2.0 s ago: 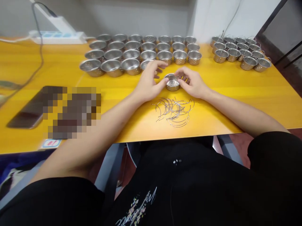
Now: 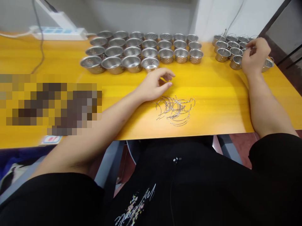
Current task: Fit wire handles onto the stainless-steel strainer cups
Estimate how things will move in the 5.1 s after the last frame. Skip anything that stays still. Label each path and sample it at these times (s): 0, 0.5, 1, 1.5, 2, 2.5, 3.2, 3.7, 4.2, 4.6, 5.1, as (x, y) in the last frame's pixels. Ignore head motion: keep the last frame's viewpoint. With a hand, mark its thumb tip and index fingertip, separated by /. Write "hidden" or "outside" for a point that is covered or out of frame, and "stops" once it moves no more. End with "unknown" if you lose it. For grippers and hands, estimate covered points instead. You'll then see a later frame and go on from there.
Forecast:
steel strainer cup: (150, 65) (152, 67) (167, 77) (168, 80) (169, 80) (168, 80) (168, 80) (168, 82) stops
curved wire handle: hidden hidden hidden hidden (180, 100) (183, 77) (184, 70) (189, 66) (184, 79) (183, 77) (183, 72)
left hand: (170, 87)/(173, 79) (168, 78)/(164, 65) (173, 81)/(170, 73) (168, 74)/(165, 67) (166, 75)/(163, 64) (172, 86)/(169, 63) (172, 91)/(171, 64) (171, 92)/(175, 64) (173, 92)/(177, 65) (173, 92)/(178, 65) (173, 92)/(175, 60)
right hand: (250, 54)/(243, 47) (199, 76)/(200, 75) (203, 72)/(202, 73) (187, 91)/(186, 89) (177, 101)/(181, 100) (179, 75)/(184, 78) (181, 73)/(184, 70) (184, 65)/(190, 71) (179, 72)/(187, 73) (180, 74)/(185, 75) (179, 76)/(185, 75)

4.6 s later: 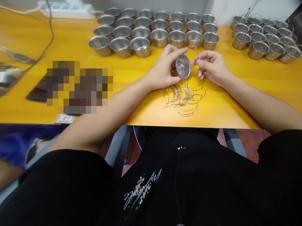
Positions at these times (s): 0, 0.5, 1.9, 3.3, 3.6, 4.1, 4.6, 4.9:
steel strainer cup: (181, 67) (181, 66) (182, 66) (185, 68) stops
curved wire handle: (194, 63) (195, 58) (194, 59) (192, 73) (192, 75) (190, 75) stops
left hand: (182, 81)/(190, 50) (182, 81)/(188, 43) (181, 83)/(192, 42) (182, 83)/(195, 54) (182, 84)/(196, 57) (182, 85)/(196, 59) (184, 83)/(198, 57) (183, 82)/(198, 57)
right hand: (192, 60)/(197, 62) (190, 62)/(196, 62) (191, 63)/(196, 62) (186, 63)/(195, 75) (187, 63)/(195, 77) (183, 67)/(195, 76) stops

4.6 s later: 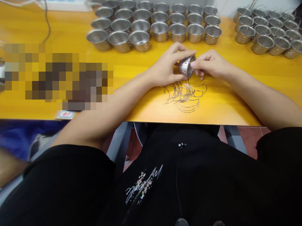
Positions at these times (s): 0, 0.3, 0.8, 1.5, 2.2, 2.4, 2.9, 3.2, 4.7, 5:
steel strainer cup: (187, 66) (187, 66) (187, 66) (187, 66) (187, 65) (187, 65) (187, 64) (183, 62) (187, 59) (187, 55)
curved wire handle: (190, 70) (190, 70) (191, 70) (190, 70) (190, 66) (190, 67) (195, 61) (196, 58) (194, 66) (194, 62)
left hand: (185, 79)/(199, 52) (185, 79)/(200, 52) (185, 78)/(199, 54) (185, 79)/(201, 52) (184, 80)/(201, 50) (184, 80)/(201, 48) (180, 83)/(201, 46) (178, 82)/(198, 43) (191, 79)/(196, 43) (191, 75)/(196, 39)
right hand: (183, 62)/(197, 74) (184, 62)/(197, 73) (183, 63)/(196, 73) (183, 62)/(195, 73) (184, 56)/(198, 70) (184, 56)/(197, 70) (190, 54)/(196, 69) (189, 57)/(195, 66) (181, 69)/(189, 72) (188, 63)/(191, 67)

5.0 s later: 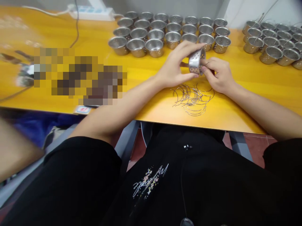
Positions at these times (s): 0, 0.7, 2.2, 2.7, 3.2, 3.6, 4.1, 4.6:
steel strainer cup: (197, 62) (187, 53) (194, 69) (190, 59) (193, 67) (190, 62) (192, 59) (192, 62)
left hand: (200, 80)/(207, 47) (191, 64)/(195, 40) (197, 75)/(196, 61) (194, 75)/(193, 46) (194, 80)/(196, 51) (190, 77)/(194, 48) (193, 76)/(195, 51) (195, 78)/(196, 53)
right hand: (197, 69)/(199, 73) (198, 65)/(202, 70) (202, 65)/(204, 67) (203, 65)/(204, 67) (201, 66)/(204, 68) (200, 69)/(202, 69) (199, 68)/(202, 70) (198, 71)/(202, 70)

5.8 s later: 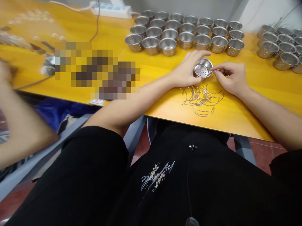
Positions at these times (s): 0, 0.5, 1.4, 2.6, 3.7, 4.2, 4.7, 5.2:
curved wire handle: (212, 74) (216, 72) (219, 74) (219, 68) (219, 60) stops
left hand: (202, 83)/(212, 58) (202, 82)/(211, 56) (203, 82)/(212, 55) (201, 81)/(213, 52) (202, 84)/(216, 52) (203, 85)/(216, 55) (201, 85)/(216, 55) (205, 83)/(214, 52)
right hand: (208, 71)/(211, 73) (215, 64)/(214, 65) (215, 64)/(216, 65) (214, 67)/(224, 67) (210, 71)/(216, 72) (211, 69)/(216, 73) (211, 69)/(215, 72) (216, 66)/(219, 66)

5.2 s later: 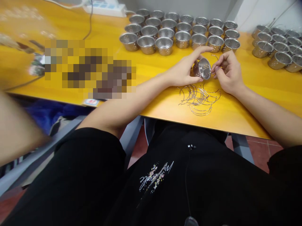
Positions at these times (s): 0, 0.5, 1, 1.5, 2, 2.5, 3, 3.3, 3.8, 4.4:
curved wire handle: (216, 57) (216, 56) (215, 56) (213, 56) (214, 56) (214, 55) (211, 60) (212, 64) (214, 65) (215, 67)
left hand: (201, 83)/(210, 52) (200, 84)/(210, 52) (201, 81)/(210, 50) (201, 83)/(210, 56) (201, 82)/(210, 56) (202, 84)/(211, 51) (202, 84)/(210, 53) (202, 84)/(207, 60) (202, 86)/(211, 60) (202, 86)/(214, 61)
right hand: (212, 65)/(215, 65) (210, 66)/(215, 62) (210, 65)/(217, 58) (211, 64)/(216, 60) (212, 64)/(215, 60) (212, 65)/(214, 59) (208, 65)/(210, 62) (207, 67)/(210, 63) (214, 62)/(214, 64) (213, 58)/(215, 79)

